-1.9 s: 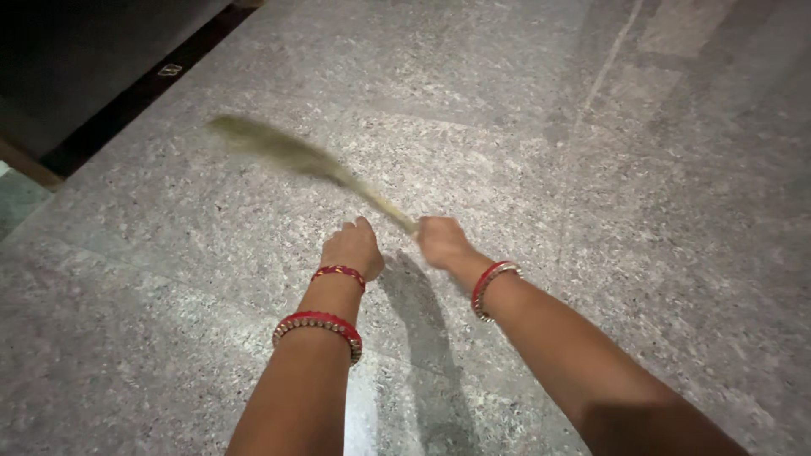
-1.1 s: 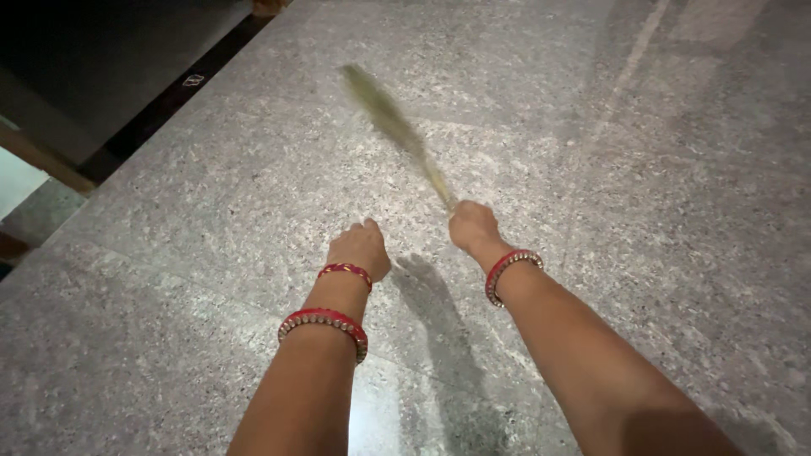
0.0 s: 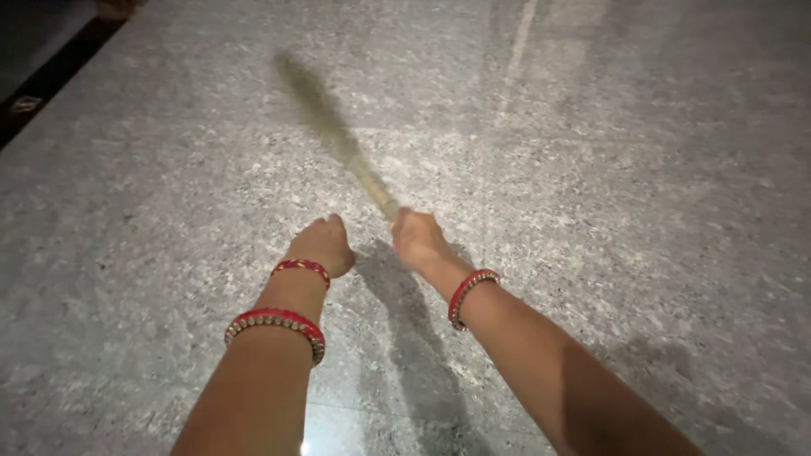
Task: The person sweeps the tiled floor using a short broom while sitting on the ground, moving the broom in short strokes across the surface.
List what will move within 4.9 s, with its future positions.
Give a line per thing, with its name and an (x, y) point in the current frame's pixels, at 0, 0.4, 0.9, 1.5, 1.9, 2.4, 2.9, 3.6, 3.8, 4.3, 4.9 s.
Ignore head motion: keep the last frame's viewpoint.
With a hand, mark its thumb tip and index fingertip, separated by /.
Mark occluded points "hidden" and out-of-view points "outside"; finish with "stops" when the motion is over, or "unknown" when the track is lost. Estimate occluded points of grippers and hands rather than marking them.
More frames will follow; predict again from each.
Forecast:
grass broom: (384, 203) (430, 184) (344, 205) (312, 211) (292, 208) (291, 197) (301, 192) (226, 206) (199, 234) (225, 193) (235, 186)
left hand: (351, 256)/(332, 232) (335, 238)/(329, 221) (307, 222)/(298, 205) (281, 224)/(269, 210) (273, 228)/(255, 213) (253, 230)/(240, 221) (236, 234)/(214, 222) (188, 245)/(138, 233) (177, 231)/(130, 227) (231, 215)/(194, 215) (222, 220)/(185, 200)
right hand: (393, 222)/(399, 223) (436, 211)/(442, 214) (366, 227)/(374, 228) (338, 232)/(343, 231) (319, 227)/(330, 229) (309, 223)/(321, 225) (312, 214)/(323, 217) (251, 237)/(261, 236) (231, 245)/(241, 242) (248, 202)/(261, 199) (258, 202)/(269, 203)

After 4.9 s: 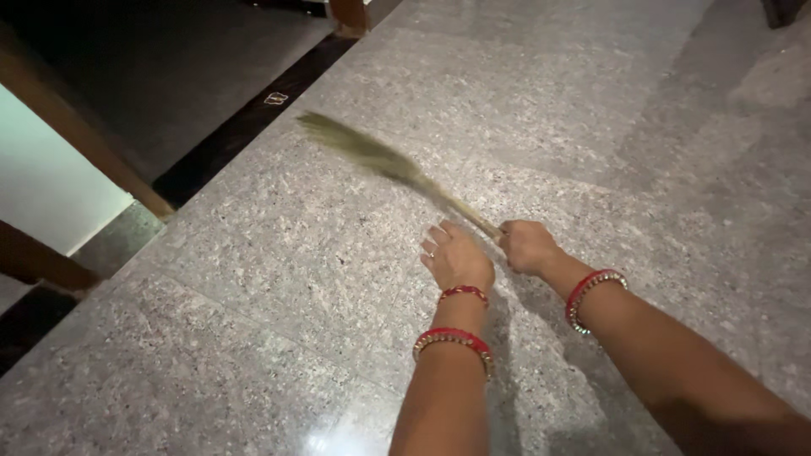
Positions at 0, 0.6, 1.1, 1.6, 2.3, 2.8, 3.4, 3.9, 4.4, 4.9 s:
grass broom: (475, 218) (489, 220) (579, 203) (614, 214) (621, 229) (624, 219) (686, 224) (728, 212) (755, 227) (668, 206)
left hand: (472, 250)/(440, 223) (492, 266)/(469, 243) (528, 260)/(510, 239) (578, 250)/(560, 233) (612, 228)/(597, 215) (646, 233)/(632, 220) (658, 220)/(642, 210) (653, 210)/(638, 202) (636, 215)/(626, 204) (615, 210)/(605, 199)
right hand: (497, 239)/(499, 241) (512, 239)/(514, 238) (582, 226)/(580, 228) (619, 239)/(612, 248) (617, 250)/(615, 253) (637, 249)/(636, 250) (702, 243)/(691, 238) (731, 235)/(732, 232) (765, 251)/(764, 255) (689, 234)/(688, 233)

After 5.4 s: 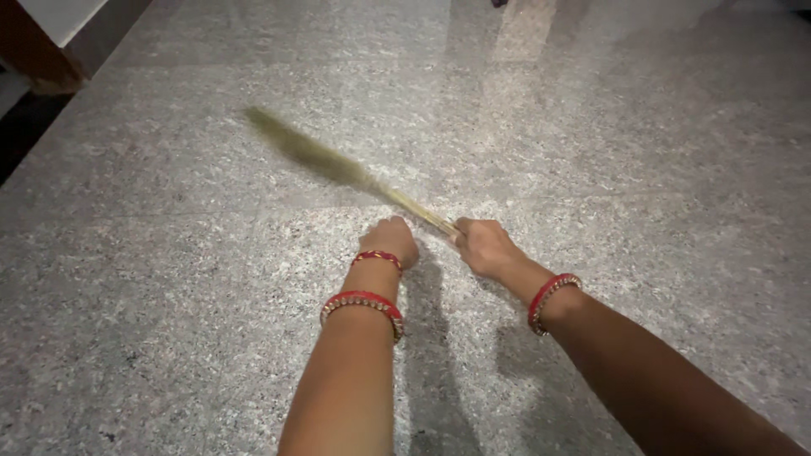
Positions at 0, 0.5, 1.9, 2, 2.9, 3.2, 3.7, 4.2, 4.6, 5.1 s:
grass broom: (436, 220) (517, 194) (597, 208) (579, 214) (680, 233) (666, 214) (652, 189) (617, 189) (650, 220) (666, 214)
left hand: (409, 242)/(396, 230) (450, 240)/(441, 227) (562, 224)/(550, 212) (571, 221)/(559, 212) (605, 239)/(597, 228) (623, 236)/(614, 227) (658, 200)/(638, 204) (605, 201)/(605, 188) (630, 225)/(626, 225) (639, 217)/(646, 216)
right hand: (450, 233)/(455, 234) (526, 219)/(532, 220) (595, 232)/(591, 230) (596, 245)/(589, 242) (690, 254)/(685, 256) (685, 243)/(673, 243) (661, 209)/(641, 206) (646, 211)/(634, 203) (660, 228)/(646, 240) (673, 237)/(670, 247)

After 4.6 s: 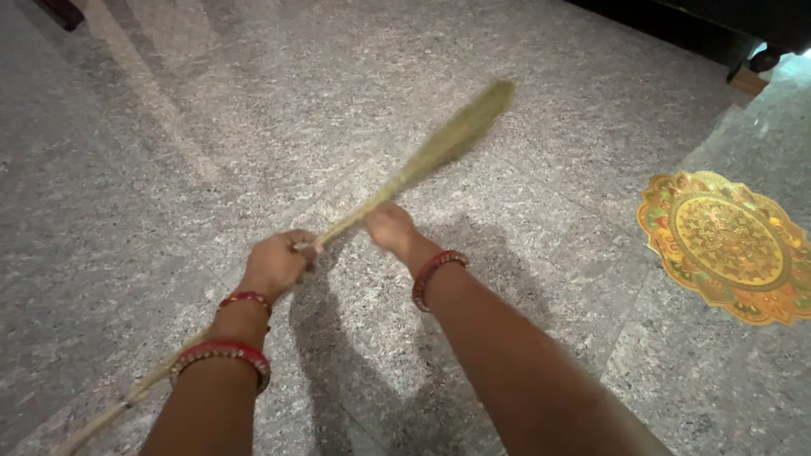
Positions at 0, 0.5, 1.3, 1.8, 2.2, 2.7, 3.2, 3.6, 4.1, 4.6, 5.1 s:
grass broom: (337, 229) (344, 215) (316, 219) (303, 233) (314, 236) (307, 227) (321, 208) (293, 202) (304, 172) (339, 148) (360, 158)
left hand: (322, 250)/(323, 245) (322, 238)/(333, 225) (295, 241)/(304, 228) (282, 254)/(293, 244) (300, 255)/(308, 242) (293, 251)/(303, 242) (308, 228)/(312, 228) (290, 206)/(294, 219) (309, 196)/(315, 186) (269, 218)/(251, 221) (322, 199)/(297, 201)
right hand: (363, 214)/(364, 228) (382, 210)/(390, 215) (389, 207)/(400, 212) (362, 206)/(372, 213) (347, 213)/(360, 223) (314, 212)/(328, 222) (320, 208)/(329, 209) (284, 203)/(298, 202) (310, 186)/(307, 187) (357, 161)/(359, 161) (382, 170)/(376, 169)

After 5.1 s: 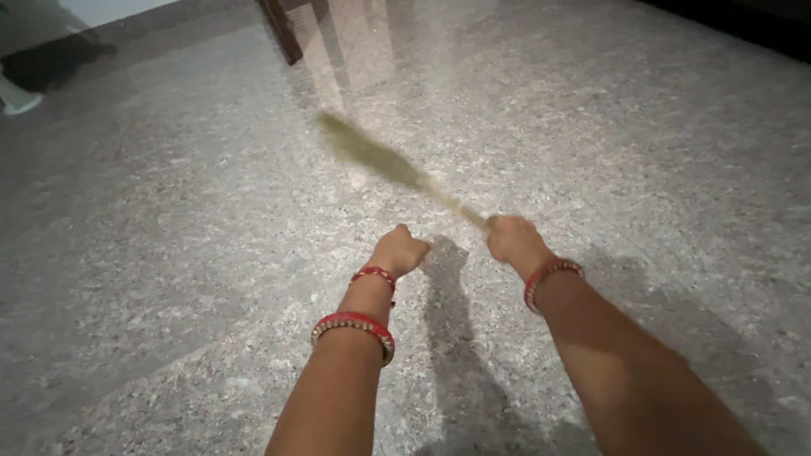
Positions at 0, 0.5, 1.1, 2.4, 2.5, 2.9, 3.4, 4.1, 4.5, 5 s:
grass broom: (471, 215) (461, 222) (500, 215) (474, 171) (471, 176) (464, 212) (464, 199) (470, 201) (487, 209) (429, 179)
left hand: (425, 244)/(405, 239) (455, 234)/(447, 228) (464, 230)/(451, 217) (478, 180)/(475, 176) (475, 183)/(472, 179) (447, 221)/(452, 219) (447, 212)/(450, 210) (454, 211)/(455, 208) (466, 218)/(470, 216) (416, 200)/(417, 197)
right hand: (489, 232)/(485, 228) (478, 245)/(478, 244) (516, 238)/(518, 236) (488, 192)/(475, 177) (485, 192)/(471, 176) (499, 211)/(495, 213) (511, 205)/(508, 207) (535, 197)/(539, 196) (544, 193)/(551, 192) (524, 184)/(530, 193)

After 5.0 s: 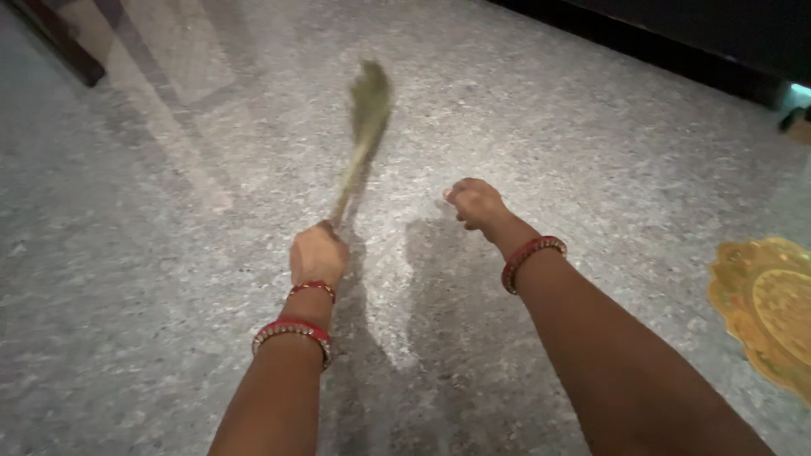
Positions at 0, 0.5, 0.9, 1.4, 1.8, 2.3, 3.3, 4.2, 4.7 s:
grass broom: (340, 209) (293, 217) (273, 231) (288, 231) (276, 232) (286, 201) (296, 201) (181, 254) (120, 265)
left hand: (332, 237)/(331, 232) (294, 241)/(293, 240) (262, 258)/(265, 259) (284, 249)/(291, 249) (273, 253)/(275, 255) (283, 210)/(302, 224) (236, 199)/(248, 228) (179, 246)/(175, 262) (118, 283)/(106, 307)
right hand: (443, 191)/(448, 198) (405, 200)/(412, 207) (366, 214)/(373, 219) (319, 207)/(334, 197) (308, 216)/(321, 210) (277, 213)/(280, 226) (319, 218)/(324, 213) (210, 260)/(210, 244) (166, 271)/(152, 261)

